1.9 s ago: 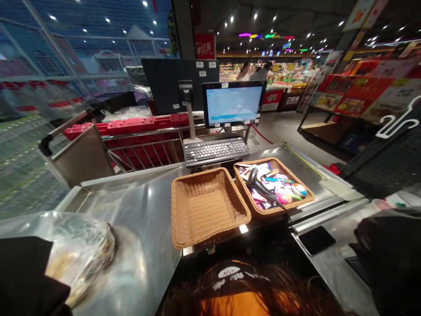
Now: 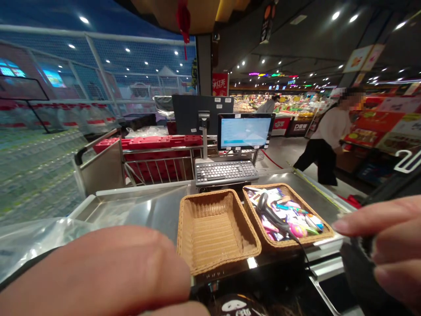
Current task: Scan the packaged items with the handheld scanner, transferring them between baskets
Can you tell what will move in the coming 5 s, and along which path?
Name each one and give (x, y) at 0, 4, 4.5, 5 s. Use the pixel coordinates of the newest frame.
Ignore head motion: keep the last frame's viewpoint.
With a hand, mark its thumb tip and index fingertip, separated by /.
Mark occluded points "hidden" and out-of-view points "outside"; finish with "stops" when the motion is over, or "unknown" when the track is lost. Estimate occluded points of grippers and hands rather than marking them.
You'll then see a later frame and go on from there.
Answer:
black handheld barcode scanner: (263, 204) (263, 204) (291, 194) (309, 199)

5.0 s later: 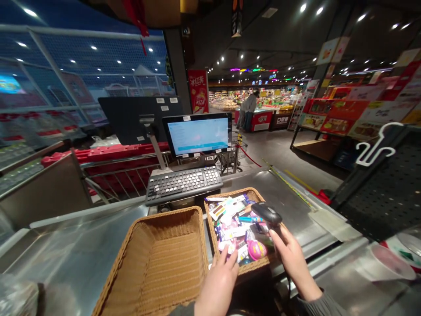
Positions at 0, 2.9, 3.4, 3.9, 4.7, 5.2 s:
black handheld barcode scanner: (266, 214) (205, 258) (276, 228) (287, 217) (276, 223) (278, 221)
left hand: (233, 273)/(243, 267) (220, 277)/(219, 255) (241, 253)/(241, 235) (240, 224)/(230, 213) (243, 220)/(234, 220) (238, 215)/(236, 204)
right hand: (270, 230)/(266, 224) (216, 278)/(219, 221) (267, 236)/(261, 231) (278, 228)/(278, 224) (271, 235)/(268, 231) (272, 232)/(269, 230)

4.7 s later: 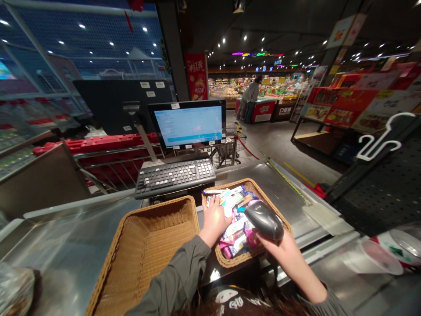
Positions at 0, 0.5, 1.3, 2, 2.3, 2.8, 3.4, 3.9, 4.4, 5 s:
black handheld barcode scanner: (264, 220) (267, 218) (197, 205) (180, 200) (188, 198) (204, 201) (234, 186) (244, 180) (239, 178) (192, 190)
pale pink and cream round packaged item: hidden hidden (184, 184) (168, 185) (167, 197) (180, 252) (169, 277) stops
left hand: (233, 215)/(225, 215) (227, 211)/(226, 199) (175, 196)/(178, 185) (166, 194)/(168, 182) (166, 206)/(170, 193) (170, 261)/(181, 245) (186, 248)/(189, 242) (242, 234)/(238, 225) (210, 203)/(208, 199) (154, 186)/(152, 182)
right hand: (258, 234)/(256, 228) (260, 230)/(258, 227) (192, 222)/(192, 209) (178, 214)/(179, 202) (185, 211)/(185, 201) (202, 213)/(201, 208) (230, 197)/(231, 191) (239, 191)/(240, 187) (233, 191)/(236, 184) (191, 205)/(190, 189)

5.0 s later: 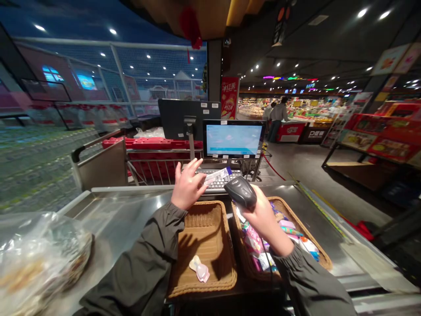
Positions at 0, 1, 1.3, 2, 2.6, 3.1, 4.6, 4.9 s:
black handheld barcode scanner: (241, 192) (239, 196) (239, 198) (241, 195) (275, 186) (276, 188) (253, 188) (251, 188)
slim white packet with dark blue end: (217, 176) (215, 183) (212, 207) (206, 229) (202, 247) stops
left hand: (207, 183)/(206, 179) (208, 190)/(208, 185) (205, 210)/(206, 206) unknown
right hand: (239, 204)/(238, 191) (239, 208)/(239, 195) (238, 210)/(238, 198) (240, 206)/(240, 193) (270, 196)/(270, 191) (271, 198)/(272, 191) (252, 199)/(253, 187) (249, 199)/(251, 185)

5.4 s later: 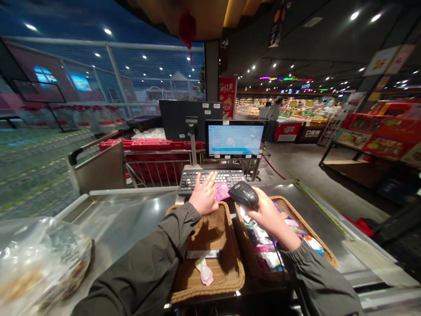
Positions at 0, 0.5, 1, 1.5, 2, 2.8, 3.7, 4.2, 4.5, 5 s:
black handheld barcode scanner: (243, 195) (240, 199) (249, 200) (295, 193) (296, 195) (262, 198) (252, 201) (245, 202) (239, 203) (237, 202)
bright pink packet: (222, 191) (211, 230) (207, 253) hidden hidden (199, 259) stops
yellow, white and light blue flat packet: hidden hidden hidden (262, 208) (263, 207) (240, 179) (228, 180) (213, 200) (207, 218) (206, 242)
left hand: (218, 202)/(217, 188) (207, 242)/(210, 226) (203, 263)/(205, 248) (251, 221)/(247, 209) (252, 214)/(249, 208) (230, 186)/(230, 180) (218, 188)/(217, 182) (204, 207)/(204, 201) (199, 225)/(199, 219) (199, 247)/(200, 240)
right hand: (245, 206)/(242, 193) (241, 211)/(238, 198) (250, 212)/(247, 200) (291, 205)/(291, 196) (294, 206)/(293, 198) (263, 211)/(260, 195) (253, 214)/(248, 197) (247, 215)/(244, 199) (241, 216)/(237, 203) (239, 215)/(234, 204)

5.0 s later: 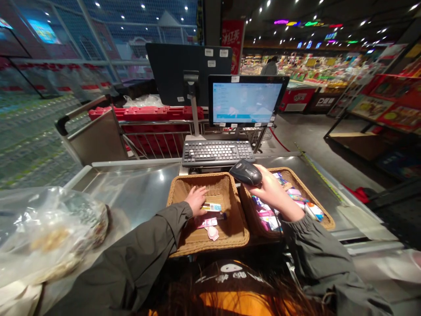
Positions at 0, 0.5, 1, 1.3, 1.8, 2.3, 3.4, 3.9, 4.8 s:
black handheld barcode scanner: (246, 173) (285, 162) (312, 162) (302, 166) (297, 164) (273, 169) (258, 171) (239, 173) (235, 182)
yellow, white and light blue flat packet: (210, 207) (207, 220) stops
turquoise and green flat packet: hidden hidden (272, 181) (271, 182) (262, 152) (243, 143) (223, 162) (217, 185) (211, 208)
left hand: (205, 212)/(205, 206) (212, 215)/(214, 204) (267, 191)/(262, 184) (264, 188)/(262, 183) (257, 159)/(257, 152) (234, 150)/(233, 141) (215, 167)/(214, 158) (210, 188)/(212, 182) (207, 209)/(209, 202)
right hand: (247, 185)/(242, 174) (280, 173)/(282, 161) (306, 173)/(306, 165) (300, 176)/(299, 167) (292, 175)/(295, 160) (271, 182)/(269, 163) (258, 181)/(256, 166) (241, 185)/(237, 173) (240, 194)/(235, 180)

